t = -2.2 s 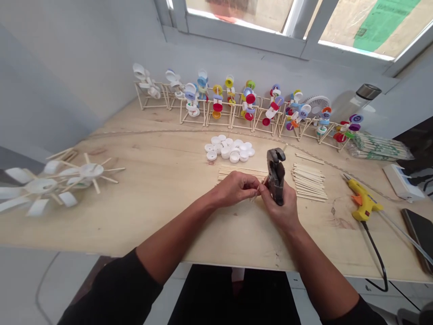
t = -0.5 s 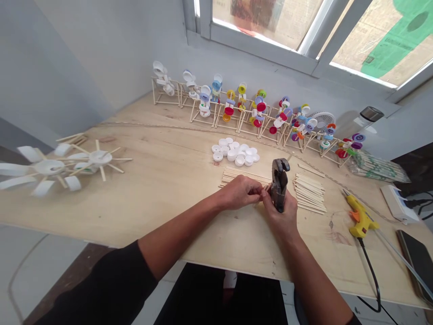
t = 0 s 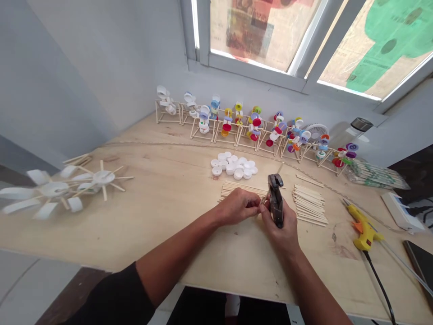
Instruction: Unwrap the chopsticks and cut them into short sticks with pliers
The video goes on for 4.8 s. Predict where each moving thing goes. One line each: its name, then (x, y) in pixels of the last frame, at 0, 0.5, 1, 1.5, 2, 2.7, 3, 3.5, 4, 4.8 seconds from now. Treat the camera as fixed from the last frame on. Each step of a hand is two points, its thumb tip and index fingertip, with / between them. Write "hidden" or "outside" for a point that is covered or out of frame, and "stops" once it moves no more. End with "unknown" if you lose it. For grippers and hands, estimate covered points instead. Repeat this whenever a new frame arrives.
black cutting pliers: (276, 199) (274, 192) (265, 197) (263, 197) (263, 196) (264, 194) (264, 195) (264, 194) (262, 196) (260, 198)
long wooden chopstick: (264, 200) (253, 167) (262, 175) (264, 178) (264, 180) (266, 180) (266, 178) (268, 179) (265, 179) (263, 181)
left hand: (260, 211)/(255, 216) (245, 188)/(238, 196) (246, 188)/(243, 197) (244, 189)/(246, 196) (242, 189)/(245, 195) (246, 191)/(245, 194) (246, 190)/(245, 194) (246, 192)/(243, 198) (242, 195)/(244, 199) (237, 200)/(232, 206)
right hand: (263, 208)/(265, 206) (275, 205)/(275, 195) (273, 209)/(271, 197) (273, 210)/(268, 198) (273, 210)/(269, 195) (271, 210)/(271, 196) (270, 208)/(270, 195) (270, 209)/(271, 195) (269, 211)/(268, 196) (267, 213)/(265, 203)

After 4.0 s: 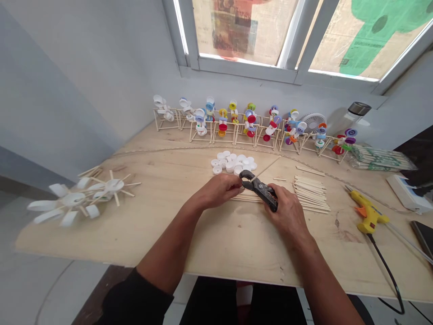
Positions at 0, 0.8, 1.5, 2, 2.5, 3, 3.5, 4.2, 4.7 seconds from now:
left hand: (241, 189)/(243, 192) (236, 194)/(232, 200) (233, 192)/(230, 198) (234, 193)/(228, 198) (242, 192)/(234, 197) (249, 191)/(243, 199) stops
right hand: (268, 202)/(266, 188) (267, 204)/(265, 194) (266, 204)/(268, 202) (265, 204)/(269, 203) stops

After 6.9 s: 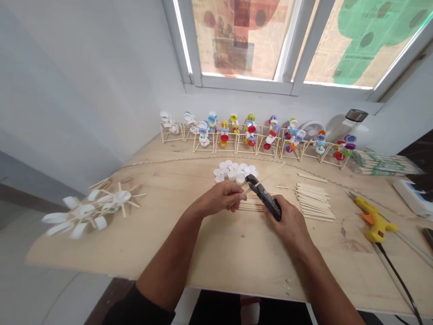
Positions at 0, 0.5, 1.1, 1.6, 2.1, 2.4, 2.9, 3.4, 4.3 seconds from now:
right hand: (267, 210)/(268, 204) (267, 210)/(267, 204) (267, 211)/(266, 204) (267, 211)/(267, 204) (267, 212)/(266, 205) (267, 212)/(269, 210) (266, 211)/(269, 211) stops

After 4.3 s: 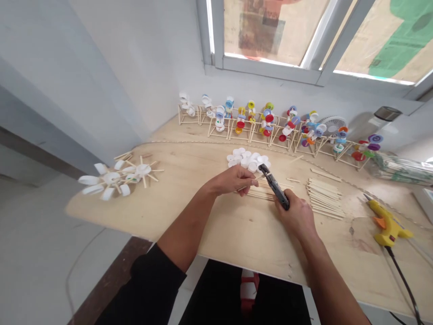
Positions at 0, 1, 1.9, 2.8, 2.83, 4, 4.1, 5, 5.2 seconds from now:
long wooden chopstick: (278, 169) (278, 167) (288, 166) (290, 165) (290, 165) (292, 166) (292, 166) (296, 170) (297, 170)
left hand: (260, 184)/(253, 192) (260, 183)/(255, 192) (267, 176)/(270, 174) (268, 176)/(269, 173) (269, 176)/(269, 172) (269, 176)/(271, 175) (268, 177)/(271, 174) (266, 180)/(273, 176) (266, 181)/(274, 177)
right hand: (276, 200)/(281, 203) (275, 198)/(279, 202) (277, 197)/(281, 200) (276, 198)/(280, 202) (276, 198)/(280, 202) (275, 197)/(278, 198) (276, 197)/(277, 198) (276, 198)/(279, 194) (277, 199)/(280, 194)

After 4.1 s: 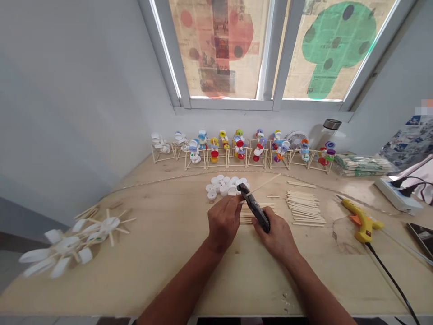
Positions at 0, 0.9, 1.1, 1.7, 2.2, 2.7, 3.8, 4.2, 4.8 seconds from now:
long wooden chopstick: (260, 187) (262, 191) (263, 191) (266, 193) (264, 195) (262, 196) (261, 188) (261, 190) (258, 194)
left hand: (241, 203)/(244, 199) (238, 208)/(243, 202) (238, 209)/(244, 203) (239, 208)/(244, 205) (241, 207)/(242, 210) (240, 206)/(238, 216) (240, 203)/(244, 203) (239, 204)/(242, 211) (239, 205)/(234, 219)

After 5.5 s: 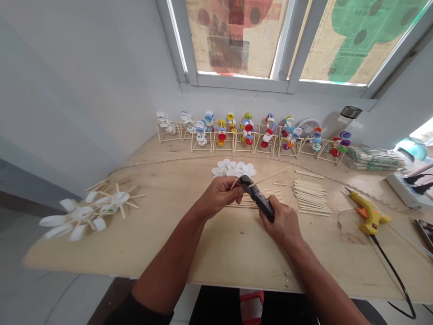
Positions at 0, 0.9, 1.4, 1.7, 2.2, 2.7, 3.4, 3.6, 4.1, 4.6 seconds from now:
black cutting pliers: (258, 197) (261, 193) (263, 194) (262, 195) (261, 194) (260, 191) (281, 186) (342, 200) (361, 240) (363, 241)
long wooden chopstick: (265, 179) (271, 175) (272, 177) (270, 178) (270, 176) (291, 186) hidden hidden hidden hidden
short wooden stick: (233, 183) (241, 188) (237, 190) (236, 188) (237, 186) (240, 187) hidden hidden hidden hidden
left hand: (248, 190)/(240, 200) (248, 187)/(250, 196) (250, 189)/(247, 201) (250, 189)/(247, 203) (250, 188)/(246, 199) (250, 188)/(249, 193) (261, 185)/(258, 188) (284, 192)/(279, 194) (295, 198)/(293, 199) (307, 198)/(303, 199)
right hand: (262, 210)/(266, 210) (264, 206)/(267, 204) (267, 207)/(269, 201) (266, 207)/(268, 202) (265, 207)/(269, 209) (263, 206)/(268, 208) (275, 200)/(278, 206) (320, 207)/(313, 214) (344, 241)/(335, 245) (345, 243)/(337, 247)

